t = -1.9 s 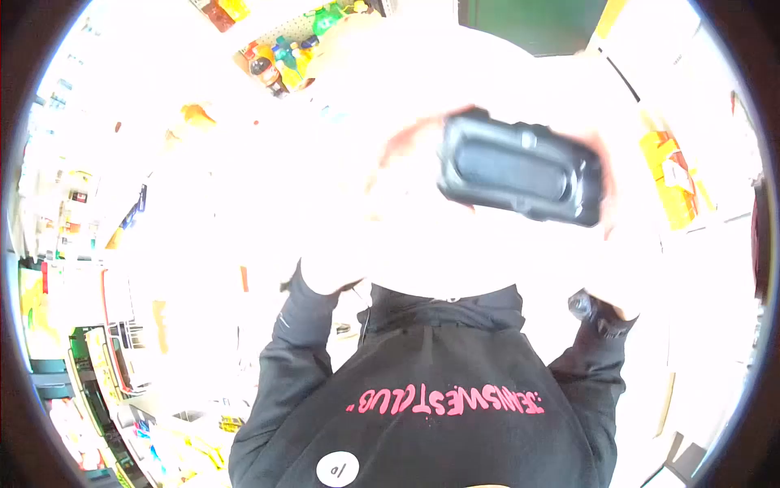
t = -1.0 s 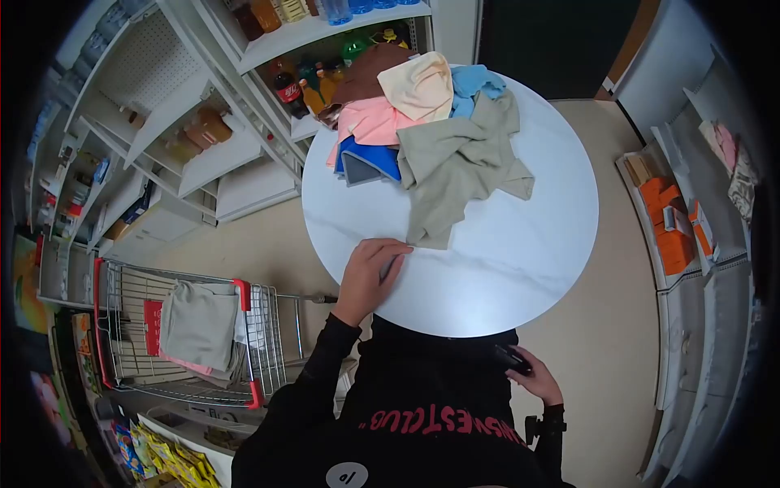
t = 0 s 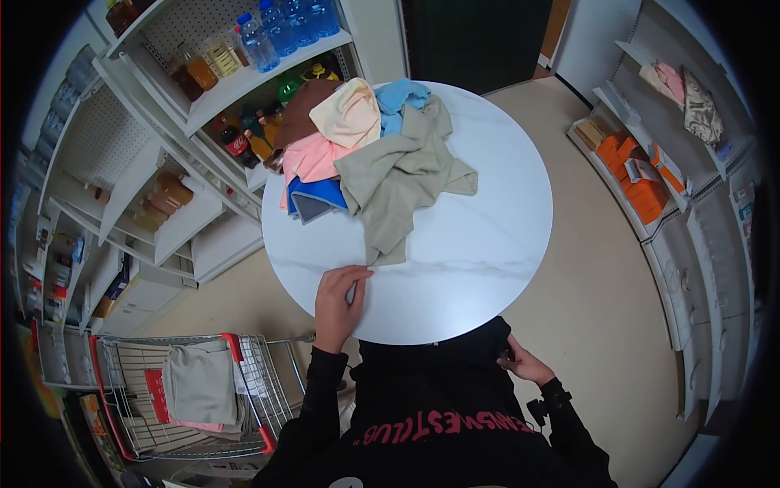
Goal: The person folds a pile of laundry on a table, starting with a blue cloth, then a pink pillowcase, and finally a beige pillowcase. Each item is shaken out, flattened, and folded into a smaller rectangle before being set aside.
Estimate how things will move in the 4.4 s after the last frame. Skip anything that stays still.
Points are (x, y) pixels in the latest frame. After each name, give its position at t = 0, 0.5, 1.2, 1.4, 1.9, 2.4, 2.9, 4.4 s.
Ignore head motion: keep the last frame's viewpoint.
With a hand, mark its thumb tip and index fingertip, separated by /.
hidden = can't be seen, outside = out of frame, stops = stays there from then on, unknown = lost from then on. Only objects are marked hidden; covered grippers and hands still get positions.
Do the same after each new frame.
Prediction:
gray-green pillowcase: (396, 179) (396, 179) (410, 181) (433, 197) (457, 205) (446, 243) (449, 238) (461, 267)
light blue cloth: (400, 99) (400, 99) (400, 99) (400, 99) (400, 99) (400, 99) (400, 99) (411, 171)
left hand: (363, 280)/(368, 273) (361, 281)/(364, 269) (440, 256)/(450, 219) (399, 208)/(394, 174) (295, 198)/(293, 180) (351, 326)/(357, 302) (364, 280)/(354, 249) (387, 212)/(387, 174)
right hand: (494, 360)/(498, 352) (498, 359)/(501, 357) (449, 239)/(436, 216) (476, 221)/(461, 194) (632, 181)/(632, 151) (595, 272)/(583, 253) (567, 263)/(555, 256) (575, 235)/(566, 217)

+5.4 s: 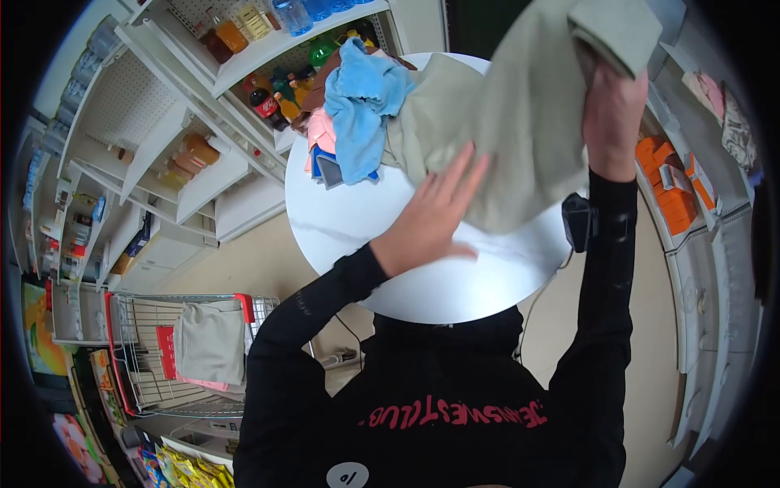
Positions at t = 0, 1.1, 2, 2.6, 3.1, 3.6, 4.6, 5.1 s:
gray-green pillowcase: (536, 116) outside (438, 67) (456, 60) (474, 55) (473, 76) stops
second gray-green pillowcase: (420, 128) (420, 128) (493, 129) (548, 129) (530, 125) stops
light blue cloth: (363, 104) (363, 104) (428, 128) (448, 115) (460, 115) (446, 99) (427, 83) (417, 100)
pink and cream pillowcase: (321, 129) (321, 129) (395, 123) (391, 101) (391, 101) (419, 96) hidden hidden
brown pillowcase: (319, 88) (319, 88) (367, 55) (388, 45) (394, 42) stops
dark blue and gray cloth: (327, 168) (327, 168) (397, 149) (425, 139) stops
left hand: (476, 258)/(493, 172) outside (430, 108)/(412, 68) (386, 88)/(383, 76) (448, 75)/(445, 52) (422, 119)/(413, 89) (305, 125)/(285, 83) (309, 122)/(304, 92)

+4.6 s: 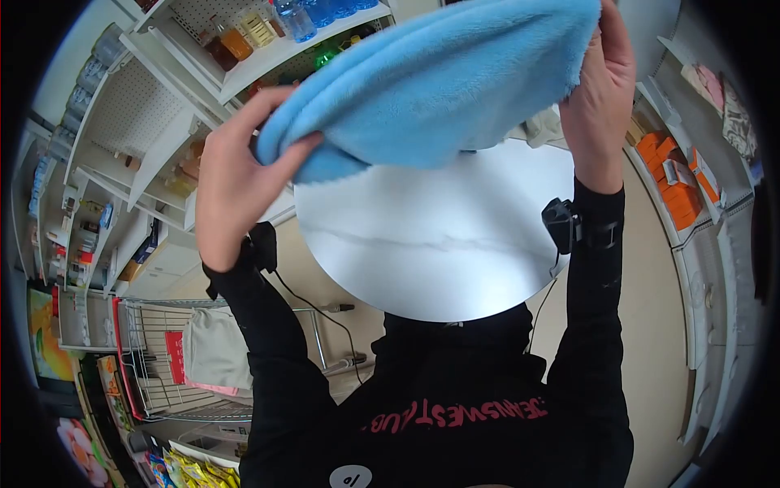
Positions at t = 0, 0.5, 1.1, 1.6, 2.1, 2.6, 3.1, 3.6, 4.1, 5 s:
light blue cloth: (439, 91) (426, 107) (370, 74) (225, 113) (373, 161) (353, 223) (411, 229) (420, 239) stops
left hand: (318, 134)/(297, 91) (320, 130)/(314, 100) (140, 59)/(142, 39) unknown
right hand: (578, 10)/outside (535, 60)/(510, 35) unknown

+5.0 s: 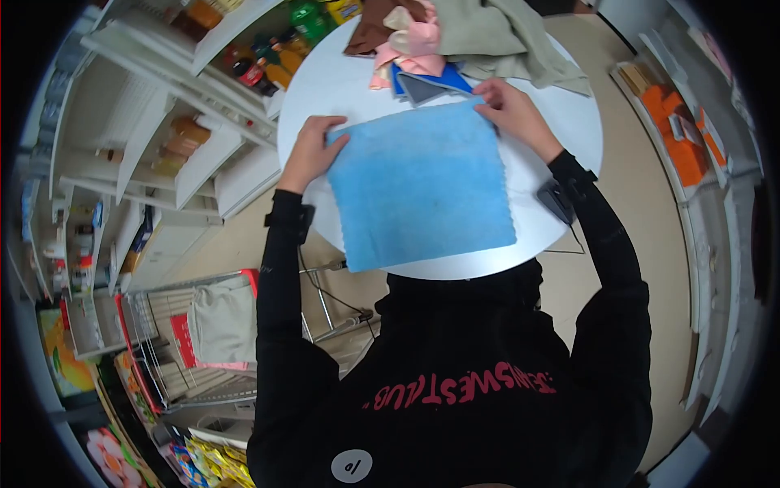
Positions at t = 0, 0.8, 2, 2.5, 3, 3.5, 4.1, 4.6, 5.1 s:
light blue cloth: (420, 185) (409, 171) (436, 181) (432, 169) (438, 171) (436, 174) (458, 174) (471, 174) (465, 177)
left hand: (345, 136)/(342, 119) (327, 122)/(326, 111) (360, 168)/(361, 151) (370, 143)/(367, 117) (378, 172)/(370, 141) (380, 169)/(365, 148) (415, 171)/(420, 118) (444, 221)/(483, 198) (450, 228)/(483, 199)
right hand: (478, 111)/(475, 88) (481, 106)/(470, 87) (517, 142)/(507, 126) (504, 150)/(490, 126) (507, 155)/(498, 138) (511, 166)/(501, 152) (509, 168)/(497, 151) (512, 169)/(497, 150) (504, 165)/(492, 147)

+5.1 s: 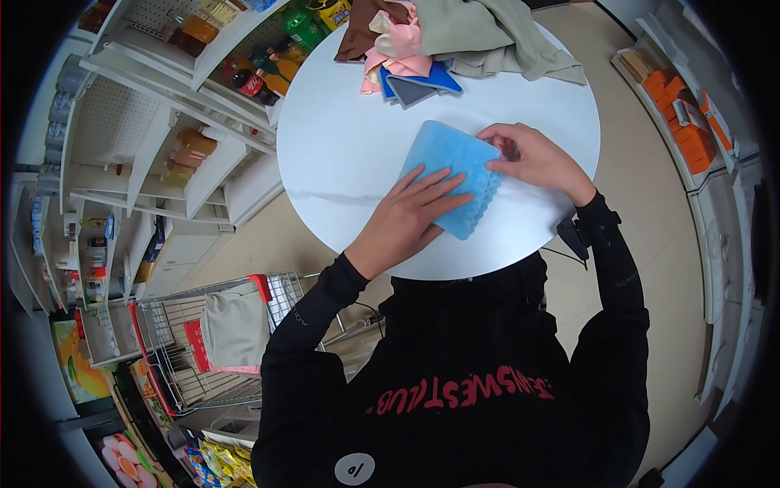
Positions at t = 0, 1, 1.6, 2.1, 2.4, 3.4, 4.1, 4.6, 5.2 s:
light blue cloth: (451, 177) (451, 184) (402, 178) (300, 114) (300, 113) (237, 138) stops
pink and cream pillowcase: (395, 49) (395, 49) (395, 49) (395, 49) (395, 49) (395, 49) (401, 62) outside (472, 25)
brown pillowcase: (362, 27) (362, 27) (362, 27) (362, 27) (362, 27) outside (343, 19) (343, 19) (354, 94)
dark blue and gray cloth: (418, 85) (418, 85) (418, 85) (418, 85) (418, 85) (418, 85) (422, 106) (419, 99) (418, 99)
left hand: (441, 228)/(472, 198) (450, 202)/(440, 148) (396, 180)/(383, 153) (299, 102)/(281, 83) (330, 120)/(315, 93) outside (393, 68)/(396, 45) outside (369, 28)/outside
right hand: (494, 162)/(481, 144) (472, 172)/(452, 133) (508, 161)/(486, 127) (517, 154)/(497, 140) (510, 117)/(490, 108) (466, 76)/(434, 47) (445, 102)/(425, 54) (438, 108)/(419, 70) (419, 35)/outside

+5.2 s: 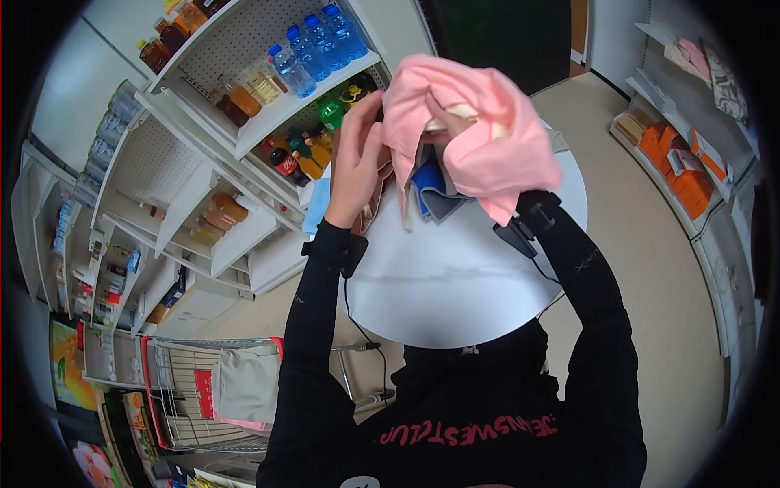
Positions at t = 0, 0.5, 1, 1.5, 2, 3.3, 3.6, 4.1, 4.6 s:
pink and cream pillowcase: (473, 128) (532, 80) (576, 102) (564, 135) (451, 157) (442, 225) (471, 246) (435, 113) (478, 282)
brown pillowcase: (380, 189) (365, 198) (399, 131) (376, 126) stops
left hand: (394, 139)/(388, 103) (365, 151)/(354, 134) (463, 163)/(454, 129) (425, 121)/(422, 96) (397, 142)/(391, 109) (397, 166)/(381, 122) (322, 284)/(325, 254) (217, 54)/(211, 36) (317, 338)/(311, 289)
right hand: (430, 145)/(427, 113) (521, 43)/(512, 29) (546, 39)/(534, 31) (501, 126)/(500, 104) (465, 165)/(451, 151) (532, 275)/(525, 248) (672, 202)/(671, 183) unknown

